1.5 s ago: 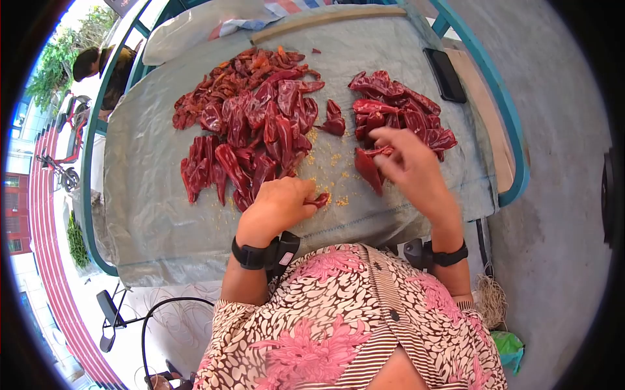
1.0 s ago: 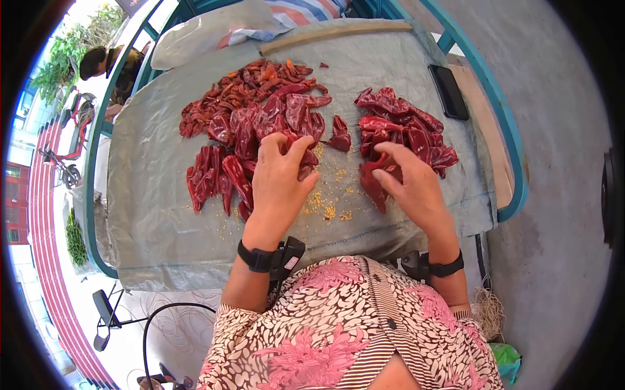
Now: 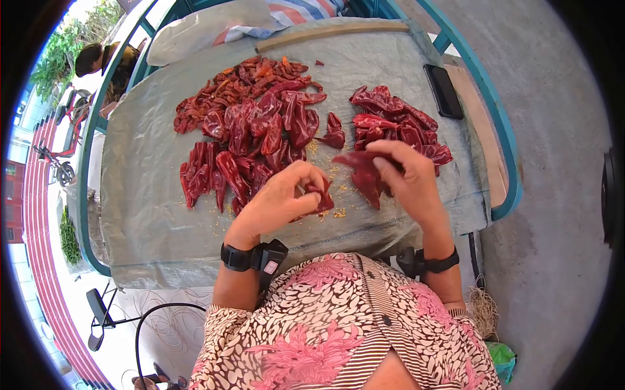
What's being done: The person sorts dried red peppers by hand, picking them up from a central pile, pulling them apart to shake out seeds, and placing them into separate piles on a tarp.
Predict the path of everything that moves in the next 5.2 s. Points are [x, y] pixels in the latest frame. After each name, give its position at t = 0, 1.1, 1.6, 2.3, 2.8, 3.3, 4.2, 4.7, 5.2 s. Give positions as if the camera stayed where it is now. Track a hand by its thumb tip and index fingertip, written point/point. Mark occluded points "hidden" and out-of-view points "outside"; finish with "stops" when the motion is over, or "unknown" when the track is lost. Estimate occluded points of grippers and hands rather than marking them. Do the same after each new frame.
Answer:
conical dark red pepper: hidden hidden hidden hidden hidden hidden hidden [313, 130] [329, 175]
long maroon pepper: [357, 161] [371, 141] hidden hidden hidden hidden hidden hidden hidden
left hand: [314, 198]/[318, 188] [343, 188]/[346, 160] [331, 192]/[331, 171] [306, 167]/[310, 141] [300, 156]/[296, 136] [299, 153]/[302, 127] [290, 150]/[295, 119] [293, 148]/[300, 131] [304, 164]/[307, 154]
right hand: [377, 164]/[373, 147] [385, 157]/[388, 120] [346, 141]/[338, 131] [339, 132]/[331, 116] [355, 121]/[345, 102] [367, 127]/[364, 97] [320, 140]/[317, 119] [368, 119]/[370, 102] [390, 109]/[396, 94]

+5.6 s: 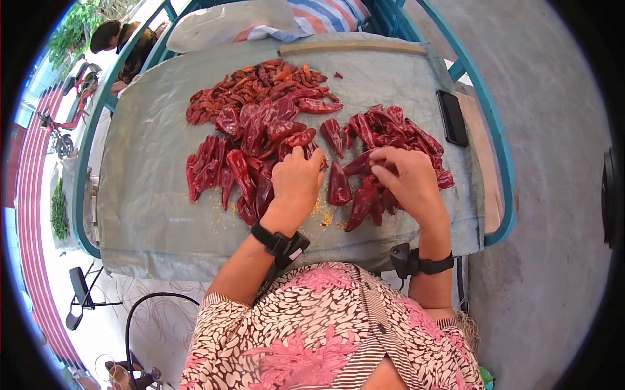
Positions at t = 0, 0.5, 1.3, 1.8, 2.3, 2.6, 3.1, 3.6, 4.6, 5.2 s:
long slender red pepper: hidden hidden hidden hidden hidden hidden hidden hidden [298, 215] [315, 216]
left hand: [318, 175]/[318, 153] [331, 174]/[335, 160] [320, 161]/[326, 147] [298, 198]/[292, 187] [328, 202]/[323, 191] [298, 175]/[293, 164] [334, 208]/[344, 193] [283, 195]/[274, 165] [313, 189]/[319, 169] [328, 188]/[334, 171]
right hand: [376, 170]/[376, 160] [351, 175]/[341, 153] [387, 158]/[393, 131] [371, 171]/[369, 153] [346, 193]/[339, 173] [379, 171]/[378, 152] [349, 187]/[346, 158] [388, 165]/[386, 143] [334, 184]/[335, 166] [340, 183]/[340, 160]

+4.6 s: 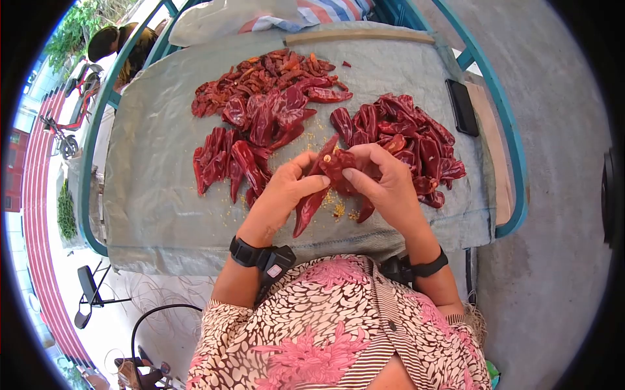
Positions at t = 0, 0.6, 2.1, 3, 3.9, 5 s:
long slender red pepper: [310, 207] [327, 207] [348, 191] hidden hidden hidden
narrow dark red pepper: [287, 136] [287, 136] [287, 136] [287, 136] [287, 136] [310, 132]
left hand: [325, 180]/[330, 159] [340, 178]/[346, 161] [347, 191]/[349, 162] [288, 163]/[283, 149] [326, 170]/[332, 157] [297, 155]/[293, 147]
right hand: [346, 174]/[347, 155] [352, 174]/[353, 150] [407, 144]/[415, 122] [409, 150]/[410, 127] [420, 147]/[427, 124] [403, 163]/[403, 140]

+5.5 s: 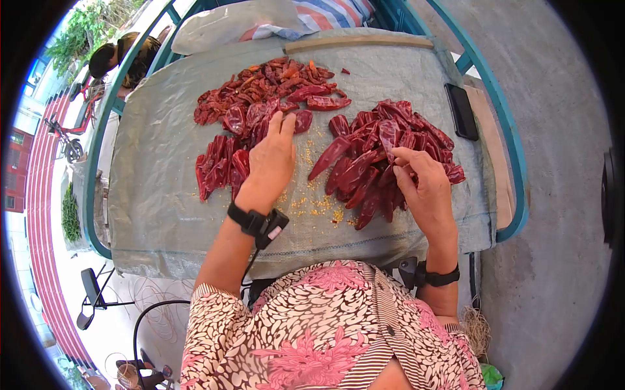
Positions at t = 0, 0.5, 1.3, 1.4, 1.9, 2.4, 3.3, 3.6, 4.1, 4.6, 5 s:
glossy bright red pepper: [241, 163] [241, 163] [241, 163] [241, 163] [241, 163] [241, 163] [256, 174] [261, 177] [330, 200] [330, 200] hidden
tapered red pepper: [327, 102] [327, 102] [327, 102] [327, 102] [331, 104] [317, 106] [360, 156] [342, 153] stops
wide flat maroon pepper: [298, 121] [320, 130] [302, 146] [304, 145] [329, 167] stops
stubby red pepper: hidden hidden hidden hidden hidden hidden [262, 164] [264, 165] [267, 168] [276, 177] [314, 194]
left hand: [291, 145]/[290, 122] [307, 145]/[303, 131] [293, 153]/[284, 144] [297, 153]/[288, 143] [313, 121]/[319, 104] [311, 118]/[306, 104] [245, 167]/[234, 155] [263, 168]/[257, 160] [252, 181]/[262, 155] [258, 180]/[267, 165] [300, 198]/[307, 181]
right hand: [397, 171]/[395, 152] [395, 175]/[391, 158] [392, 172]/[386, 159] [391, 172]/[386, 159] [391, 174]/[386, 160] [391, 175]/[386, 159] [383, 169]/[378, 146] [350, 184]/[346, 154] [329, 213]/[328, 182] [342, 195]/[341, 172] [330, 200]/[325, 185]

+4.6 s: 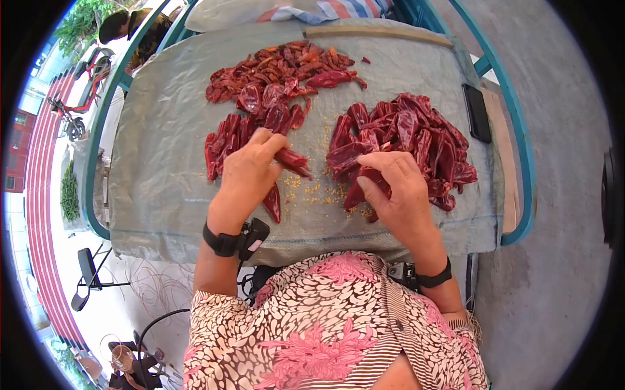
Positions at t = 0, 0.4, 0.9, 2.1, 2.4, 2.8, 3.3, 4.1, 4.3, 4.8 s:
glossy bright red pepper: [359, 189] hidden hidden [334, 203] stops
crinkled crimson pepper: [329, 79] [329, 79] [329, 79] [329, 79] [329, 79] [329, 79] [329, 79] [335, 79] [341, 79] [360, 106]
stubby red pepper: [292, 161] [333, 181] [339, 179] hidden hidden hidden hidden hidden hidden hidden
left hand: [273, 163]/[283, 148] [318, 185]/[327, 167] [322, 184]/[328, 166] [282, 134]/[272, 105] [326, 166]/[325, 132] [330, 155]/[326, 137] [349, 140]/[353, 126] [329, 106]/[326, 93] [327, 105]/[324, 95] [303, 121]/[304, 97]
right hand: [362, 185]/[364, 161] [350, 189]/[348, 173] [351, 184]/[349, 170] [398, 157]/[402, 134] [375, 167]/[376, 137] [405, 147]/[410, 127] [378, 150]/[378, 121] [381, 129]/[379, 107] [386, 130]/[387, 107] [396, 139]/[396, 115]

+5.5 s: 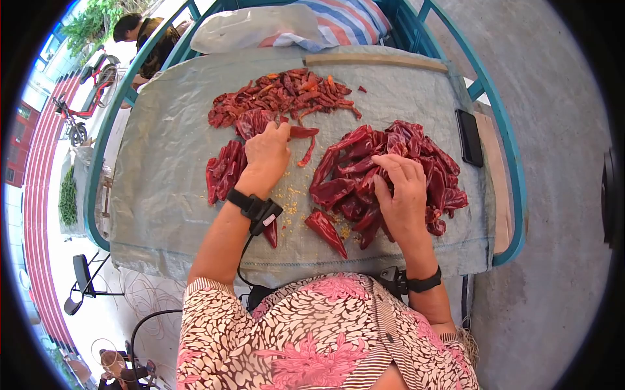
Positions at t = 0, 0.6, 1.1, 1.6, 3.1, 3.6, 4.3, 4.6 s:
broad wrinkled red pepper: hidden hidden hidden hidden [253, 130] [253, 130] [255, 131] [270, 138]
left hand: [280, 144]/[284, 132] [325, 199]/[332, 190] [329, 182]/[334, 146] [306, 147]/[303, 135] [325, 190]/[337, 172] [328, 188]/[344, 170] [245, 141]/[242, 119] [270, 151]/[275, 127]
right hand: [380, 179]/[378, 157] [348, 188]/[340, 164] [338, 183]/[340, 153] [363, 164]/[372, 131] [335, 195]/[331, 164] [370, 170]/[361, 142] [365, 177]/[363, 151] [353, 180]/[354, 149]

